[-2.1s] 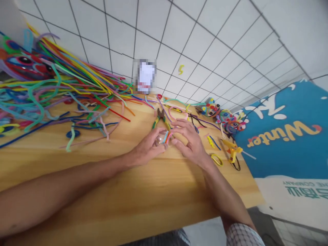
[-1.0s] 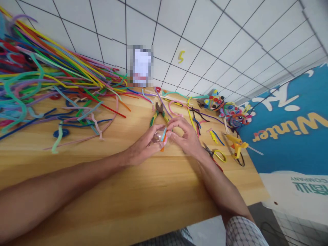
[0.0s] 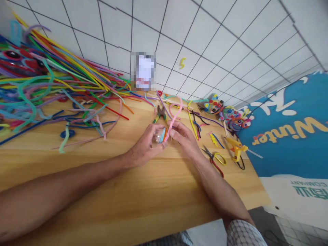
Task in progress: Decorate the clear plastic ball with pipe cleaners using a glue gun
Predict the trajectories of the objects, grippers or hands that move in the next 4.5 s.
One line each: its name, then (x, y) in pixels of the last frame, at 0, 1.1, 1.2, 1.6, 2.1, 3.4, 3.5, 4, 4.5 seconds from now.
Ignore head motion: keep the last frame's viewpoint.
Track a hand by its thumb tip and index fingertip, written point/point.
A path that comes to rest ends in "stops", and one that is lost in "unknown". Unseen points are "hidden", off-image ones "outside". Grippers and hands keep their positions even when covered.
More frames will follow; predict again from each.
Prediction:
pink pipe cleaner: (173, 121) (180, 124) (187, 125) (181, 120) (180, 123) (179, 123) (180, 124) (182, 122) (180, 123)

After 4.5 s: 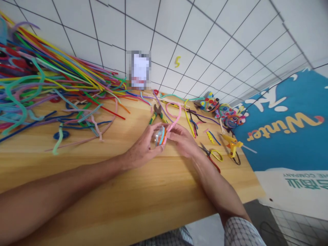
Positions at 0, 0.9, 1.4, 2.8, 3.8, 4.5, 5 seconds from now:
pink pipe cleaner: (176, 121) (177, 121) (178, 121) (175, 121) (175, 122) (169, 123) (156, 120)

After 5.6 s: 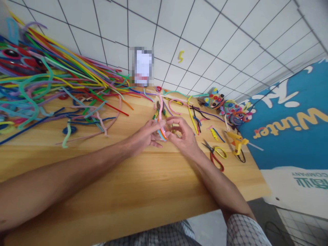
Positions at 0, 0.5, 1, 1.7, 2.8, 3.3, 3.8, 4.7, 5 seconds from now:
pink pipe cleaner: (160, 113) (159, 114) (160, 117) (174, 121) (170, 122) (170, 120) stops
yellow hot glue gun: (237, 141) (237, 141) (237, 141) (237, 141) (239, 140) (219, 136) (192, 131) (188, 130) (188, 131)
left hand: (168, 121)/(163, 126) (166, 121)/(165, 129) (166, 123)/(161, 131) (169, 144)/(165, 126) (165, 142)/(163, 130) (165, 140)/(164, 129) stops
right hand: (163, 132)/(166, 126) (165, 132)/(167, 123) (164, 137)/(161, 126) (168, 143)/(167, 131) (234, 139)/(235, 142) unknown

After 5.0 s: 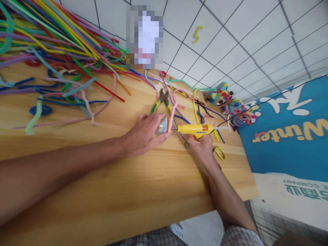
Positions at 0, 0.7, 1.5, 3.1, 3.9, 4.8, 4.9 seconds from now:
pink pipe cleaner: (173, 112) (179, 114) (180, 114) (180, 113) (173, 112) (178, 112) (177, 112)
yellow hot glue gun: (196, 130) (196, 131) (196, 132) (197, 130) hidden (236, 138) (236, 138)
left hand: (168, 134)/(169, 120) (166, 133)/(178, 117) (167, 133)/(178, 118) (166, 134)/(178, 118) (164, 133)/(171, 119) (166, 136)/(173, 122) (166, 136)/(173, 122)

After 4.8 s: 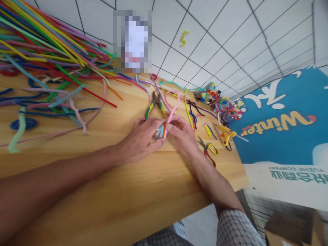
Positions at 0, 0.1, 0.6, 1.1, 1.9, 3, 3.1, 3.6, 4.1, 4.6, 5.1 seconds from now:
left hand: (161, 138)/(168, 124) (161, 138)/(168, 124) (161, 139)/(168, 125) (162, 137)/(168, 124) (164, 127)/(165, 114) (165, 134)/(164, 119) (165, 135)/(165, 120) (164, 139)/(166, 120) (163, 140)/(167, 123) (162, 139)/(166, 125) (161, 141)/(167, 125)
right hand: (164, 125)/(167, 121) (164, 125)/(168, 121) (162, 126)/(165, 122) (163, 123)/(164, 121) (161, 136)/(160, 121) unknown

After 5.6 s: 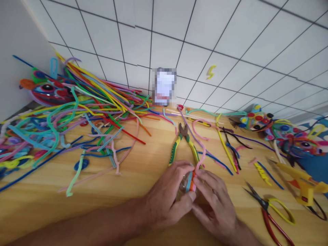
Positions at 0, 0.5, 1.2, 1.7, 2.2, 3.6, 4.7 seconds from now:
left hand: (192, 196)/(199, 173) (191, 194)/(198, 172) (190, 192)/(197, 172) (189, 191)/(197, 170) (190, 191)/(198, 171) (189, 186)/(195, 169) (188, 192)/(194, 165)
right hand: (194, 195)/(193, 178) (194, 194)/(192, 178) (193, 193)/(191, 178) (192, 192)/(190, 177) (193, 192)/(190, 177) (187, 192)/(194, 174) (186, 190)/(190, 168)

